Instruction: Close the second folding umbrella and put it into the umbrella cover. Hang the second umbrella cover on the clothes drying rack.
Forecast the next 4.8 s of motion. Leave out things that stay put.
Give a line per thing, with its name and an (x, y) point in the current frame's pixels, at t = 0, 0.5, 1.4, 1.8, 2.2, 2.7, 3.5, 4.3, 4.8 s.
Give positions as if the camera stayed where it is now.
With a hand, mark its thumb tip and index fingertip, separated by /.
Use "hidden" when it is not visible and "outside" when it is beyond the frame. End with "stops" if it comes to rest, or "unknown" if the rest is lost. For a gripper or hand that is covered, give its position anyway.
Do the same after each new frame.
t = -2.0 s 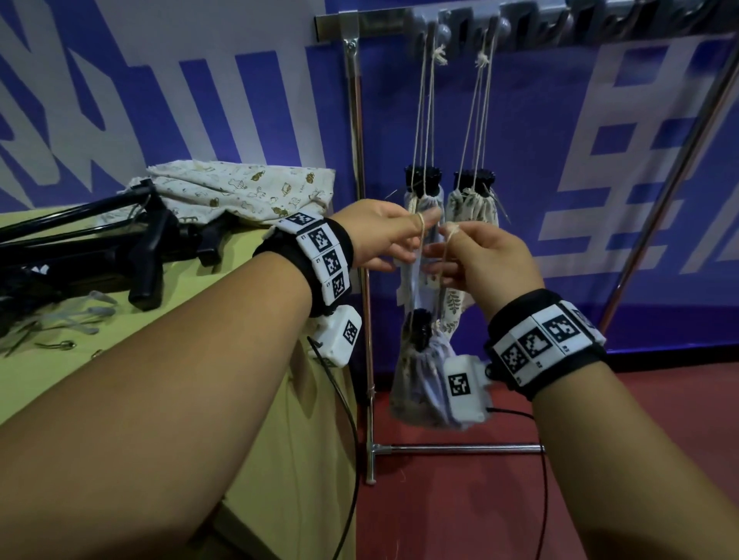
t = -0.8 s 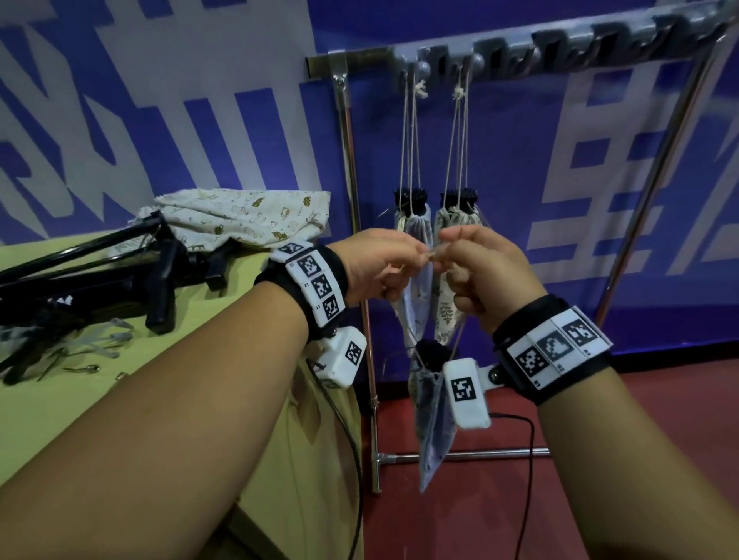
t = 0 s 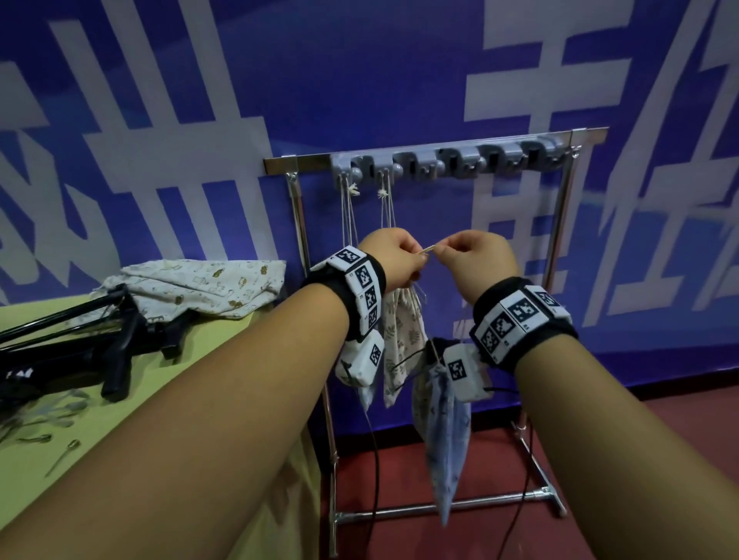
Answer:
light blue drawstring bag with black item inside: (445, 430) (474, 359) (446, 342) (446, 355) (425, 325) stops
black hand pump with hose: (40, 323) (40, 323) (40, 323) (40, 323) (40, 323) (40, 323) outside outside outside
left hand: (423, 256)/(420, 260) (436, 193)/(436, 198) (419, 192)/(428, 197) (385, 239)/(398, 242) (270, 282)/(280, 280) outside outside outside outside
right hand: (437, 243)/(437, 253) (452, 185)/(450, 188) (442, 183)/(435, 177) (428, 211)/(413, 213) (303, 260)/(285, 264) (56, 311)/(71, 322) outside outside outside

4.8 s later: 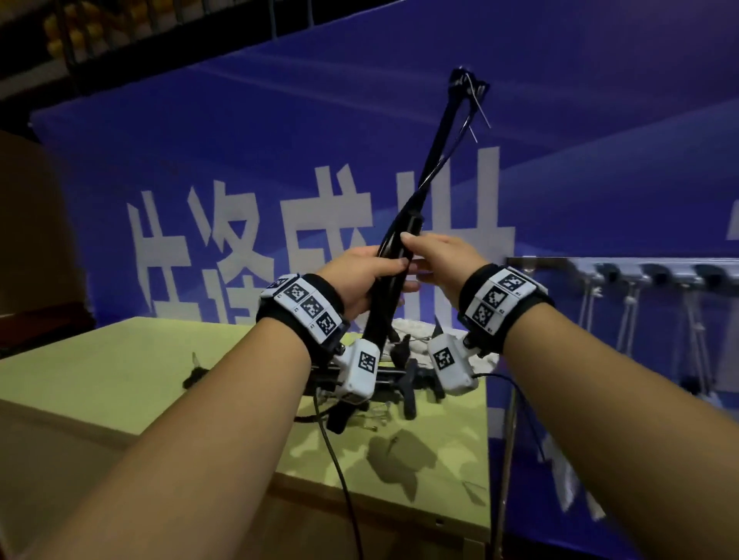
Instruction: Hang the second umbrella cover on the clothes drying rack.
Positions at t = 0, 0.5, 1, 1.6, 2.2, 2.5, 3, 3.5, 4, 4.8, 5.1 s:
black hand pump with hose: (395, 260) (573, 288) (625, 365) (606, 419) (592, 444) (601, 446) (619, 453) (622, 483) (616, 481) (594, 437) (598, 415)
left hand: (402, 265)/(411, 262) (543, 321)/(550, 313) (567, 395)/(592, 393) (567, 423)/(572, 420) (565, 367)/(517, 321) (554, 348)/(527, 311) (564, 367)/(561, 343) (593, 400)/(582, 382) (608, 424)/(593, 394) (585, 375)/(544, 349) (591, 401)/(575, 381)
right hand: (399, 236)/(391, 251) (540, 277)/(564, 272) (593, 344)/(598, 351) (587, 412)/(587, 414) (570, 436)/(572, 434) (579, 441)/(579, 436) (594, 438)/(593, 436) (597, 450)/(590, 437) (602, 446)/(585, 421) (580, 443)/(577, 431) (586, 425)/(583, 407)

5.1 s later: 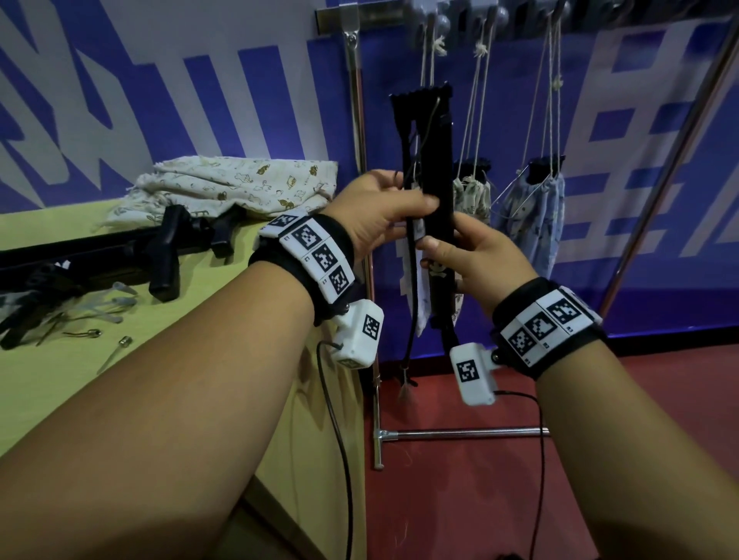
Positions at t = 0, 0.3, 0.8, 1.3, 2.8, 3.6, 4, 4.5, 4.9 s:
black hand pump with hose: (439, 225) (447, 204) (455, 190) (468, 186) (460, 193) (397, 240) (421, 273) (427, 314) (426, 322)
left hand: (429, 208)/(412, 187) (412, 263)/(427, 240) (416, 285)/(428, 267) (417, 286)/(425, 267) (432, 299)/(437, 279) (424, 260)/(409, 281) (409, 262)/(411, 273) (399, 266)/(424, 267) (403, 265)/(428, 265)
right hand: (426, 243)/(422, 220) (432, 226)/(428, 203) (439, 210)/(437, 188) (449, 200)/(448, 186) (441, 208)/(443, 193) (423, 271)/(413, 245) (429, 209)/(400, 242) (413, 239)/(410, 214) (423, 243)/(420, 239)

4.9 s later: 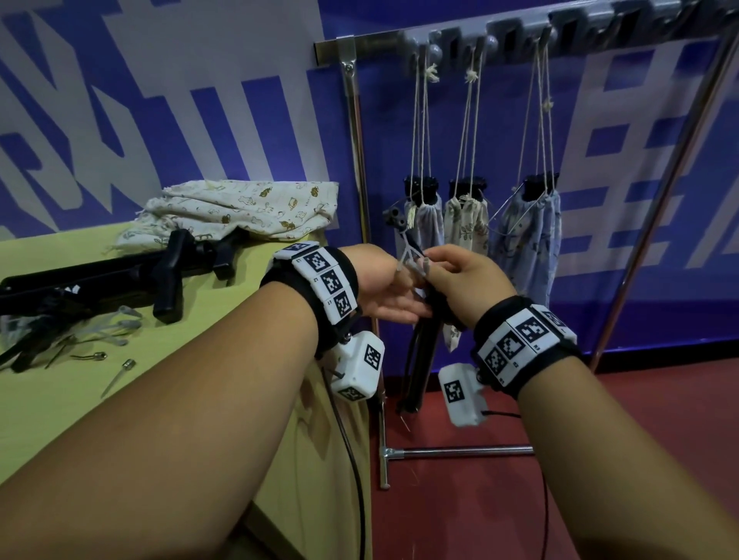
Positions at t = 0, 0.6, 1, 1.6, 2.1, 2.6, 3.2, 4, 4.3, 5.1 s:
black hand pump with hose: (425, 341) (443, 356) (431, 362) (460, 351) (398, 347) (306, 451) (264, 470) (345, 368) (415, 328) (428, 336)
metal inflation needle: (118, 378) (118, 378) (118, 378) (118, 378) hidden hidden (133, 365) (281, 170) (360, 179) (390, 212)
left hand: (401, 284)/(425, 284) (413, 269)/(417, 231) (411, 270)/(409, 257) (412, 271)/(424, 248) (319, 231)/(330, 211) (122, 298)/(129, 289) (130, 368)/(84, 386) (284, 180)/(288, 155) (358, 185)/(362, 164) (386, 213)/(392, 205)
right hand: (420, 262)/(418, 258) (424, 263)/(422, 277) (422, 268)/(415, 259) (416, 239)/(418, 241) (332, 203)/(336, 226) (201, 221)/(214, 253) (134, 257)/(157, 282) (318, 158)/(317, 176) (401, 174)/(393, 187) (435, 214)/(429, 227)

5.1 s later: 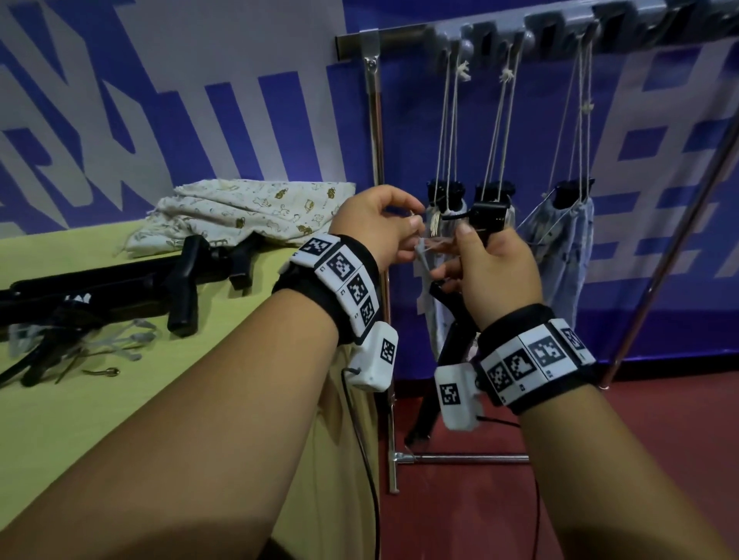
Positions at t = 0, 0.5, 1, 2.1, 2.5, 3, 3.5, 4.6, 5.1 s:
black hand pump with hose: (454, 352) (461, 356) (452, 358) (465, 349) (467, 368) (433, 357) (426, 337) (458, 346) (463, 344)
left hand: (412, 221)/(418, 213) (414, 223)/(421, 214) (422, 236)/(426, 224) (425, 227)/(429, 234) (455, 248)/(465, 221) (436, 231)/(441, 221) (405, 184)/(407, 188) (332, 178)/(336, 188) unknown
right hand: (466, 223)/(457, 236) (462, 225)/(452, 231) (467, 225)/(457, 234) (475, 223)/(462, 237) (444, 255)/(438, 266) (444, 272)/(442, 262) (430, 267)/(475, 264) (413, 239)/(423, 274) (419, 232)/(425, 265)

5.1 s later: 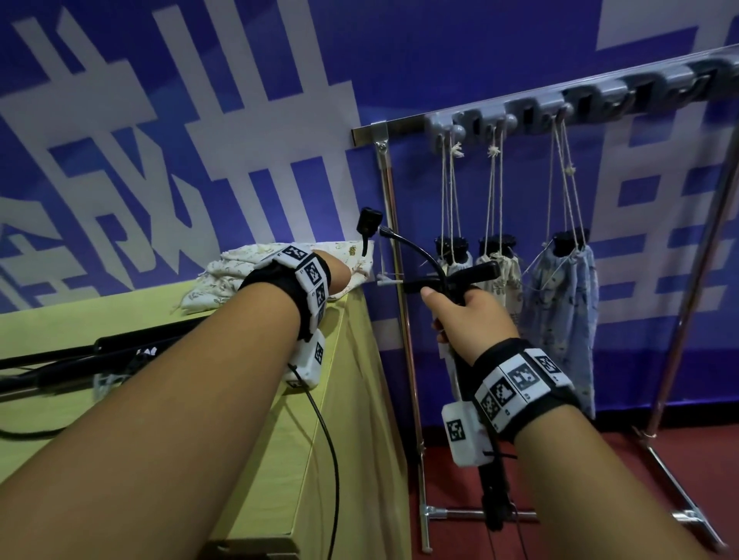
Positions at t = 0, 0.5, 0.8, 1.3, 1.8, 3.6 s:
black hand pump with hose: (471, 387) (461, 378) (444, 360) (455, 353) (456, 368) (439, 401)
white patterned drawstring bag: (261, 273) (259, 255) (336, 169) (463, 166) (440, 267) hidden
right hand: (425, 286)/(433, 314) (419, 276)/(426, 308) (420, 264)/(424, 285) (436, 265)/(445, 277) (442, 269)/(424, 292) (430, 291)/(422, 313)

